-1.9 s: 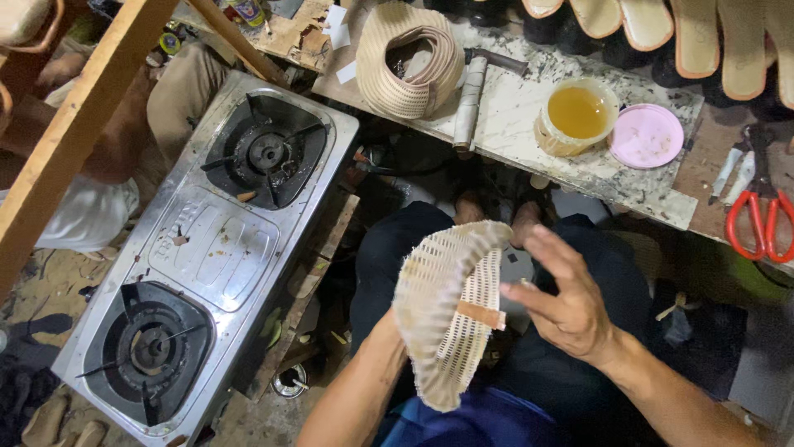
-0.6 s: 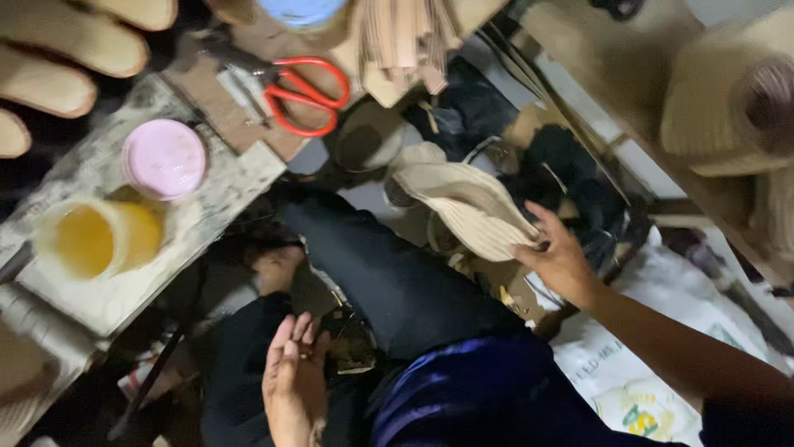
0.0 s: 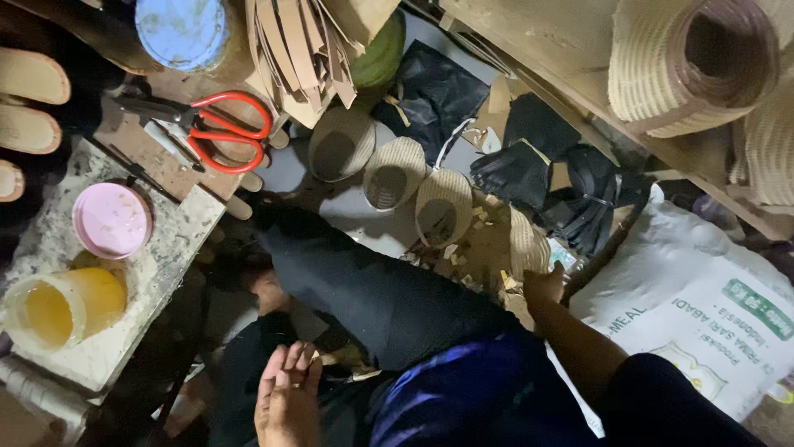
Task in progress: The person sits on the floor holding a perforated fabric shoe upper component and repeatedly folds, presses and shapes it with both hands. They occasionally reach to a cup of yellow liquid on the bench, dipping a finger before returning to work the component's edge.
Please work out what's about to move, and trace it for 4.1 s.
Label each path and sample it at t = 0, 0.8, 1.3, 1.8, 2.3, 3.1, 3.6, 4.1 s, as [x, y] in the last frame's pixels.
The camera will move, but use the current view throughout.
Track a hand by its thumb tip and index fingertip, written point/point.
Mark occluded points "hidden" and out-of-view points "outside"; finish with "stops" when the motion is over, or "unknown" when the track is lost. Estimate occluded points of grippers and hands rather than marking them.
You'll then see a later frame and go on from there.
beige perforated fabric shoe upper: [526, 246] [495, 238] [496, 235] hidden hidden hidden hidden hidden
beige perforated fabric shoe upper: outside outside outside outside [20, 400] [311, 405] outside [327, 408]
left hand: [278, 372]/[282, 348] [284, 384]/[288, 357] [263, 390]/[283, 401] [142, 393]/[112, 393] [126, 402]/[135, 405] [282, 376]/[283, 363] [270, 387]/[275, 368] [290, 359]/[296, 342]
right hand: [518, 255]/[560, 243] [468, 265]/[504, 250] [469, 266]/[495, 246] [440, 207]/[454, 179] [417, 151]/[423, 124] [238, 193]/[220, 173] [220, 222]/[193, 210] [188, 190]/[135, 165]

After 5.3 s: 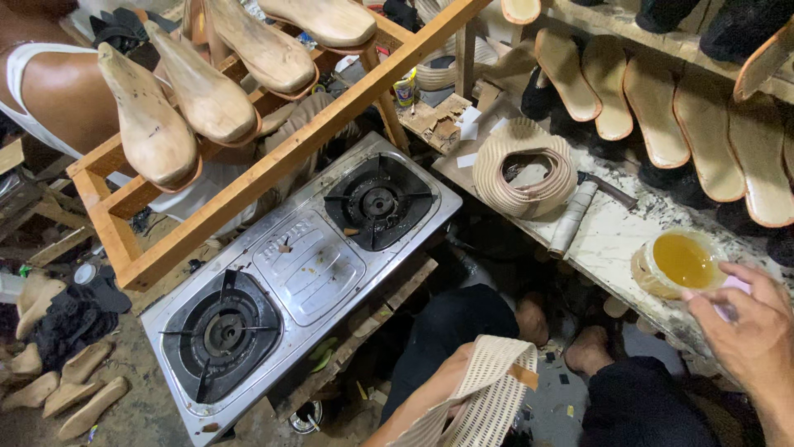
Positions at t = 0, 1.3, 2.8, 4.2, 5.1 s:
beige perforated fabric shoe upper: [478, 397] [477, 407] [489, 386] [504, 400] [486, 399]
left hand: [494, 351]/[507, 353] [530, 340]/[549, 339] [500, 322]/[512, 317] [518, 329]/[532, 317] [511, 320]/[528, 324]
right hand: [686, 303]/[709, 296] [582, 398]/[584, 358] [637, 298]/[671, 265] [579, 391]/[556, 375] [637, 319]/[651, 310]

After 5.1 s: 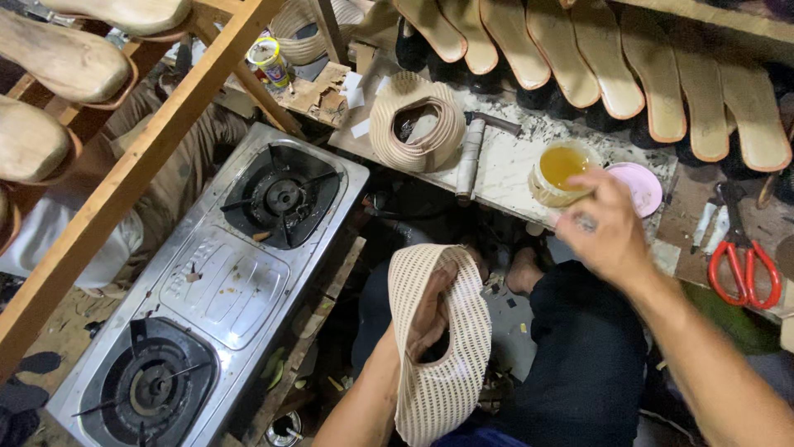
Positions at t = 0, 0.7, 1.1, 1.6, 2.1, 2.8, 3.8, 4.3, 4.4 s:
beige perforated fabric shoe upper: [444, 345] [448, 347] [460, 336] [439, 333] [454, 345] [442, 335] [435, 343] [439, 350] [445, 344]
left hand: [449, 267]/[465, 264] [466, 267]/[477, 262] [455, 263]/[471, 257] [450, 274]/[462, 277] [478, 283]/[490, 285] [450, 264]/[469, 264] [460, 294]/[479, 300] [472, 299]/[489, 308] [474, 297]/[491, 307]
right hand: [551, 228]/[560, 217] [526, 306]/[498, 288] [497, 310]/[494, 264] [550, 205]/[565, 183] [509, 319]/[493, 289] [497, 330]/[497, 281] [520, 324]/[505, 297] [525, 323]/[504, 309] [524, 322]/[503, 305]

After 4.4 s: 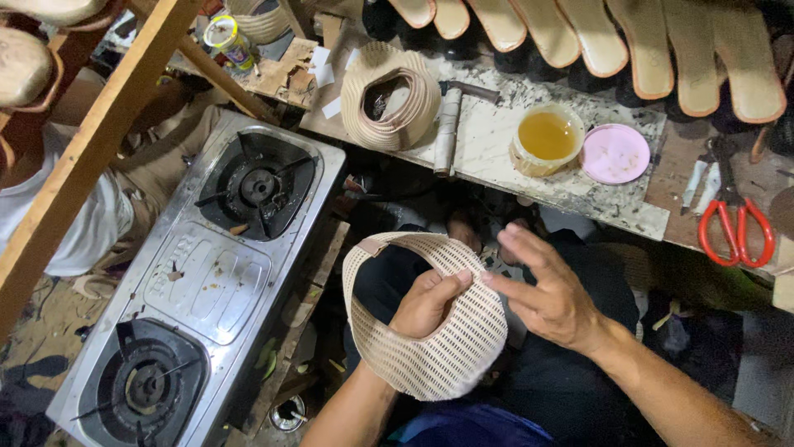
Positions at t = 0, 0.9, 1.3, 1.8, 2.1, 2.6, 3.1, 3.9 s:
beige perforated fabric shoe upper: [434, 323] [432, 307] [435, 299] [433, 305] [441, 319] [440, 327] [423, 333] [428, 342]
left hand: [462, 274]/[479, 282] [462, 265]/[481, 272] [470, 261]/[487, 266] [470, 267]/[488, 273] [483, 286]/[504, 286] [483, 300]/[501, 297] [464, 285]/[477, 280] [467, 300]/[484, 289]
right hand: [512, 295]/[489, 281] [522, 216]/[523, 182] [535, 170]/[551, 130] [548, 224]/[551, 211] [537, 285]/[511, 262] [530, 283]/[499, 268] [511, 238]/[512, 204] [520, 293]/[498, 270]

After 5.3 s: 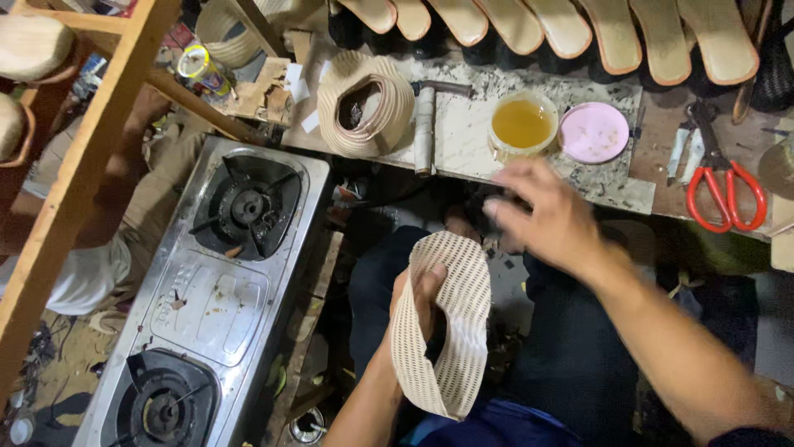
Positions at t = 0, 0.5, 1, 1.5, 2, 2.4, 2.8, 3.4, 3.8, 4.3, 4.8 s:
beige perforated fabric shoe upper: [444, 323] [440, 318] [452, 323] [449, 320] [452, 326] [448, 308] [457, 302] [459, 299] [462, 307] [425, 292] [438, 306]
left hand: [440, 270]/[456, 261] [439, 274]/[446, 246] [458, 283]/[467, 258] [448, 278]/[450, 254] [456, 286]/[462, 254] [445, 267]/[455, 249] [454, 260]/[466, 259] [467, 275]/[478, 255] [475, 286]/[491, 261] [425, 257]/[432, 244] [442, 269]/[450, 253]
right hand: [496, 214]/[499, 181] [516, 195]/[520, 174] [515, 248]/[485, 234] [525, 172]/[531, 144] [507, 253]/[483, 229] [487, 274]/[492, 217] [522, 156]/[535, 115] [512, 256]/[505, 224] [521, 262]/[503, 243] [532, 211]/[525, 184] [497, 258]/[487, 226]

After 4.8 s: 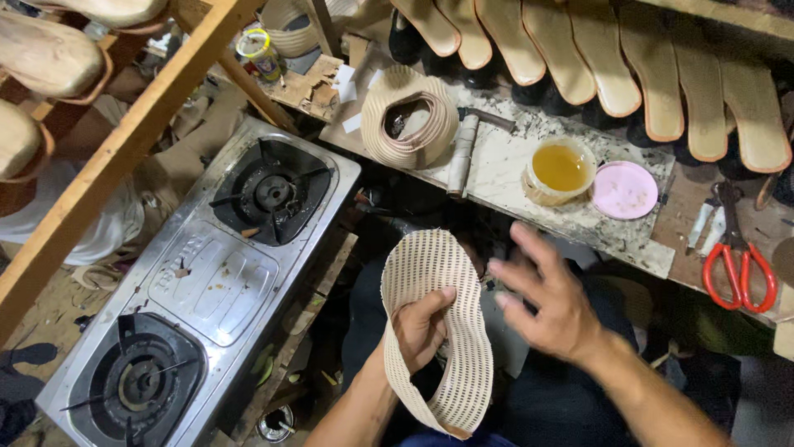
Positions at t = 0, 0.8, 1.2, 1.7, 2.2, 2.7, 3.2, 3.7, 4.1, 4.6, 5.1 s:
beige perforated fabric shoe upper: [438, 329] [436, 321] [438, 318] [443, 319] [449, 330] [438, 313] [438, 316] [435, 321] [428, 307] [385, 310] [420, 301]
left hand: [448, 293]/[459, 279] [447, 287]/[456, 270] [457, 292]/[469, 286] [462, 292]/[470, 279] [471, 303]/[480, 295] [460, 286]/[470, 283] [461, 291]/[470, 304] [466, 296]/[479, 295] [464, 293]/[471, 295] [423, 293]/[431, 303] [460, 292]/[474, 295]
right hand: [505, 293]/[502, 260] [501, 324]/[491, 292] [525, 222]/[534, 190] [529, 270]/[530, 250] [530, 309]/[504, 293] [492, 314]/[490, 269] [528, 243]/[535, 226] [514, 322]/[492, 304] [501, 304]/[501, 258] [544, 210]/[556, 168] [496, 338]/[480, 304]

